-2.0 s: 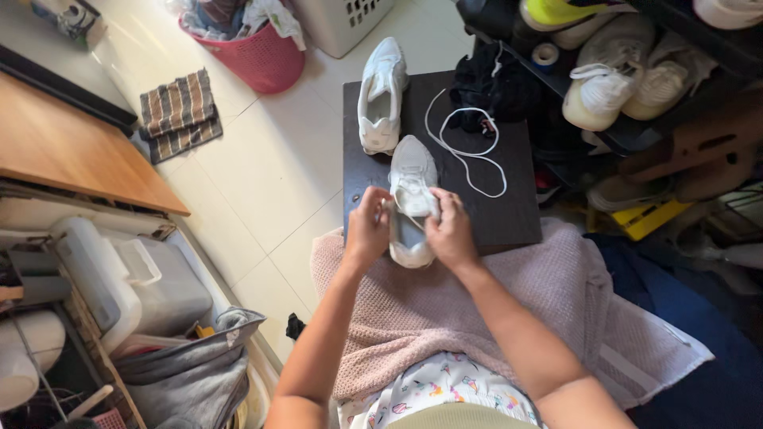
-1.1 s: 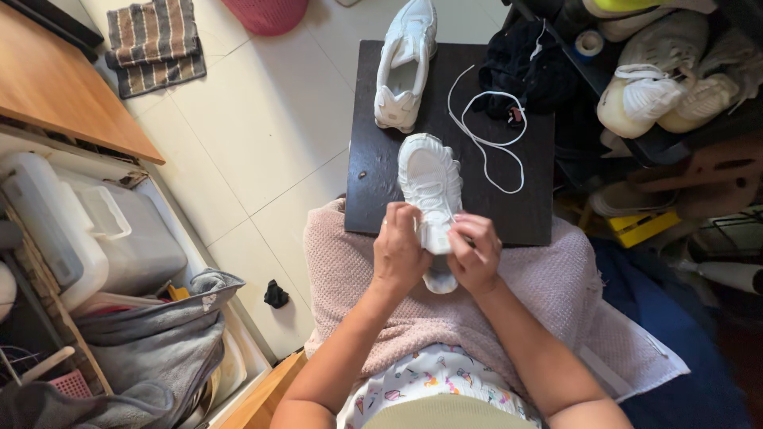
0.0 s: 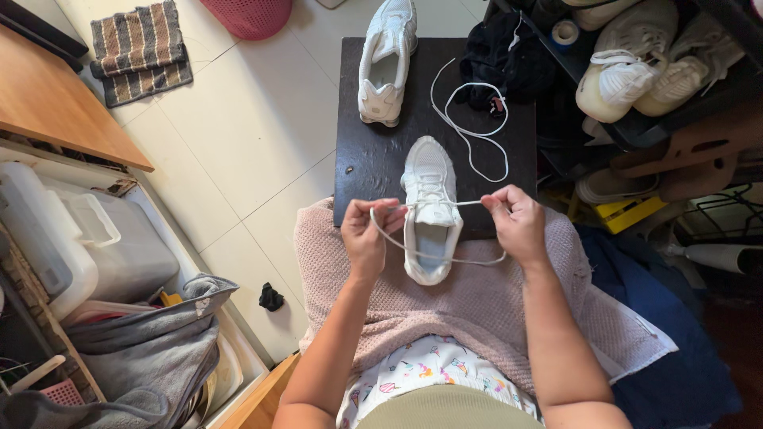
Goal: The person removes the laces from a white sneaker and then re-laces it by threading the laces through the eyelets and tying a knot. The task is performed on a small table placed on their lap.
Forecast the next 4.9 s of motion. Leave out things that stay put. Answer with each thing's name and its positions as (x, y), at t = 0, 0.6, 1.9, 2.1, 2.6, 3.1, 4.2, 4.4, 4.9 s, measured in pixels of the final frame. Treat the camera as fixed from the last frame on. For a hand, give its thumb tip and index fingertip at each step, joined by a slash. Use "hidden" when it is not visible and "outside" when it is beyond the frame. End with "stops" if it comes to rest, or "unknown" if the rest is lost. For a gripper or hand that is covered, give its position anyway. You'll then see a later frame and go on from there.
white shoelace: (434, 203) (435, 192) (433, 204) (433, 204) (440, 204) (443, 204) (454, 199) (457, 193) (403, 191)
left hand: (380, 206)/(382, 209) (396, 213)/(406, 208) (426, 233)/(441, 219) (437, 260)/(451, 238) (440, 271)/(438, 273) (442, 270)/(441, 271) (456, 280)/(479, 250) (407, 224)/(426, 207) (314, 177)/(310, 152)
right hand: (482, 195)/(490, 204) (470, 200)/(469, 179) (455, 205)/(449, 195) (461, 227)/(457, 214) (469, 246)/(470, 241) (467, 250)/(467, 242) (502, 193)/(498, 189) (507, 171)/(506, 165) (471, 206)/(470, 202)

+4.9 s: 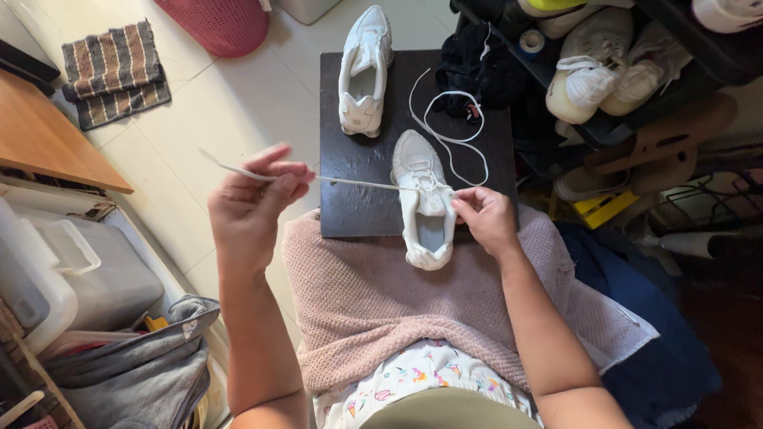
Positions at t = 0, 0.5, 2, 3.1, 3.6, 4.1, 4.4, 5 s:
white sneaker: (422, 199) (429, 205) (432, 200) (432, 204) (428, 200) (433, 209) (438, 213) (426, 196)
white shoelace: (381, 186) (409, 188) (437, 186) (473, 203) (439, 192) (490, 176) (513, 171) (416, 196)
left hand: (292, 177)/(287, 152) (434, 191)/(435, 183) (446, 200)/(439, 197) (431, 204)/(401, 178) (414, 207)/(401, 200) (486, 194)/(480, 166) (481, 177)/(477, 174) (411, 211)/(400, 202)
right hand: (453, 200)/(452, 197) (452, 200)/(448, 198) (450, 202)/(451, 196) (636, 192)/(634, 196) (454, 196)/(454, 178) (539, 164)/(532, 158) (626, 182)/(623, 152) (414, 209)/(407, 197)

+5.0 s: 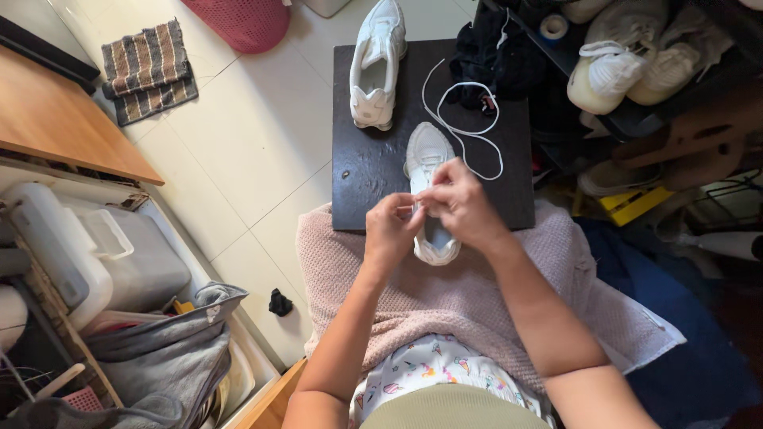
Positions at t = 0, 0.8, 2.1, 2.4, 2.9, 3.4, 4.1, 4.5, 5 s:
white sneaker: (433, 191) (430, 189) (431, 195) (431, 196) (433, 192) (433, 195) (437, 208) stops
white shoelace: (427, 191) (425, 180) (398, 201) (432, 189) (432, 189) (432, 189) (435, 207) (435, 212) (436, 214)
left hand: (424, 206)/(413, 197) (414, 200)/(414, 197) (300, 186)/(308, 186) (438, 209)/(417, 182) (428, 222)/(424, 207) (437, 235)/(426, 213) (426, 246)/(430, 236) stops
right hand: (426, 204)/(418, 192) (425, 196)/(429, 193) (457, 198)/(467, 187) (454, 201)/(452, 178) (452, 238)/(456, 191) (456, 223)/(471, 218) (464, 236)/(473, 236) (460, 241)/(473, 242) (460, 242)/(473, 245)

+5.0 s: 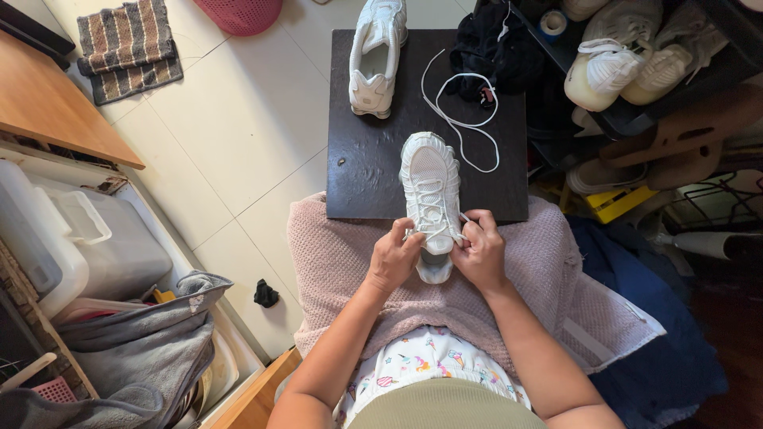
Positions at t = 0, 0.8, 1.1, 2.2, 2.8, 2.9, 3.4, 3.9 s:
white sneaker: (432, 205) (432, 207) (432, 207) (437, 212) (442, 207) (449, 204) (436, 198) (440, 202)
white shoelace: (432, 209) (432, 210) (432, 210) (440, 212) (441, 198) (446, 196) (437, 180) (468, 187)
left hand: (417, 246)/(421, 236) (418, 245)/(419, 237) (419, 243)/(417, 237) (422, 248)/(434, 221) (424, 230)/(420, 206) (426, 228)/(423, 204) (431, 204)/(413, 190) (435, 179)/(439, 180)
right hand: (452, 237)/(465, 241) (454, 238)/(468, 243) (455, 238)/(467, 243) (444, 247)/(447, 217) (452, 233)/(449, 224) (455, 228)/(454, 223) (451, 192)/(458, 183) (515, 146)/(509, 150)

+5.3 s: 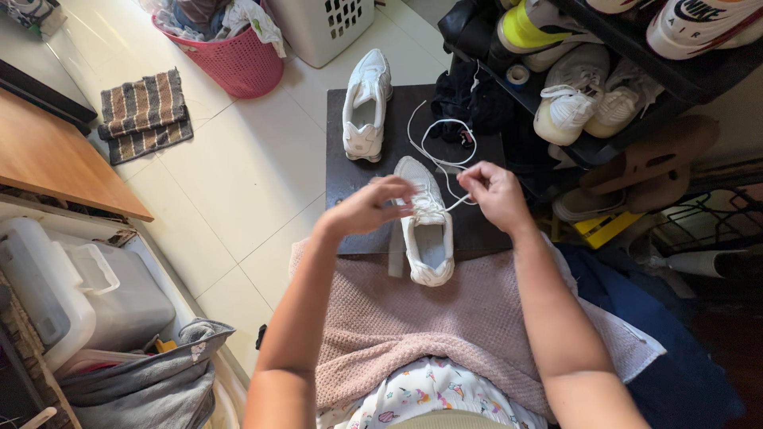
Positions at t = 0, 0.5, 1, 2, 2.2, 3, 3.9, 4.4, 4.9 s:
white sneaker: (424, 222) (424, 222) (424, 222) (420, 212) (427, 215) (460, 96) (462, 83) stops
white shoelace: (438, 207) (433, 203) (428, 203) (462, 64) stops
white sneaker without lace: (366, 106) (366, 106) (366, 106) (366, 106) (366, 106) (366, 106) (405, 192) (403, 202) (402, 213)
left hand: (413, 211)/(411, 206) (436, 189)/(429, 180) (430, 189)/(418, 181) (398, 218)/(396, 211) (402, 219)/(404, 215) (386, 194)/(385, 178) (423, 267)/(426, 246) (394, 222)/(401, 207) (406, 236)/(412, 219)
right hand: (462, 179)/(461, 180) (460, 178)/(453, 172) (434, 194)/(433, 187) (439, 237)/(452, 215) (453, 216)/(454, 203) (499, 87)/(494, 73) (427, 230)/(431, 207) (419, 229)/(416, 204) (423, 241)/(423, 226)

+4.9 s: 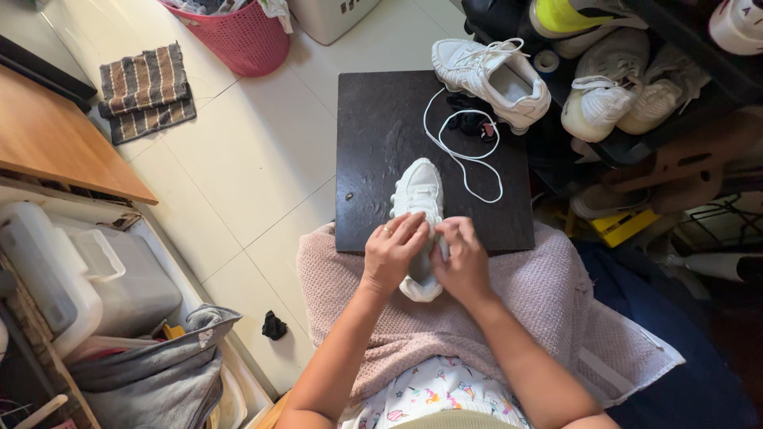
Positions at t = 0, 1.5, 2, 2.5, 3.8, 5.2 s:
white sneaker: (491, 81) (491, 81) (491, 81) (491, 81) (491, 81) (492, 99)
black cloth: (471, 119) (459, 102) (467, 106) (490, 87) (441, 118) (373, 41)
left hand: (418, 239)/(425, 222) (432, 246)/(429, 225) (440, 248)/(435, 225) (439, 254)/(432, 232) (428, 258)/(430, 227) (348, 74)/(350, 50)
right hand: (435, 245)/(437, 229) (478, 110)/(475, 100) (481, 116)/(487, 114) (535, 69)/(516, 68) (437, 163)/(436, 167) (501, 108)/(522, 60)

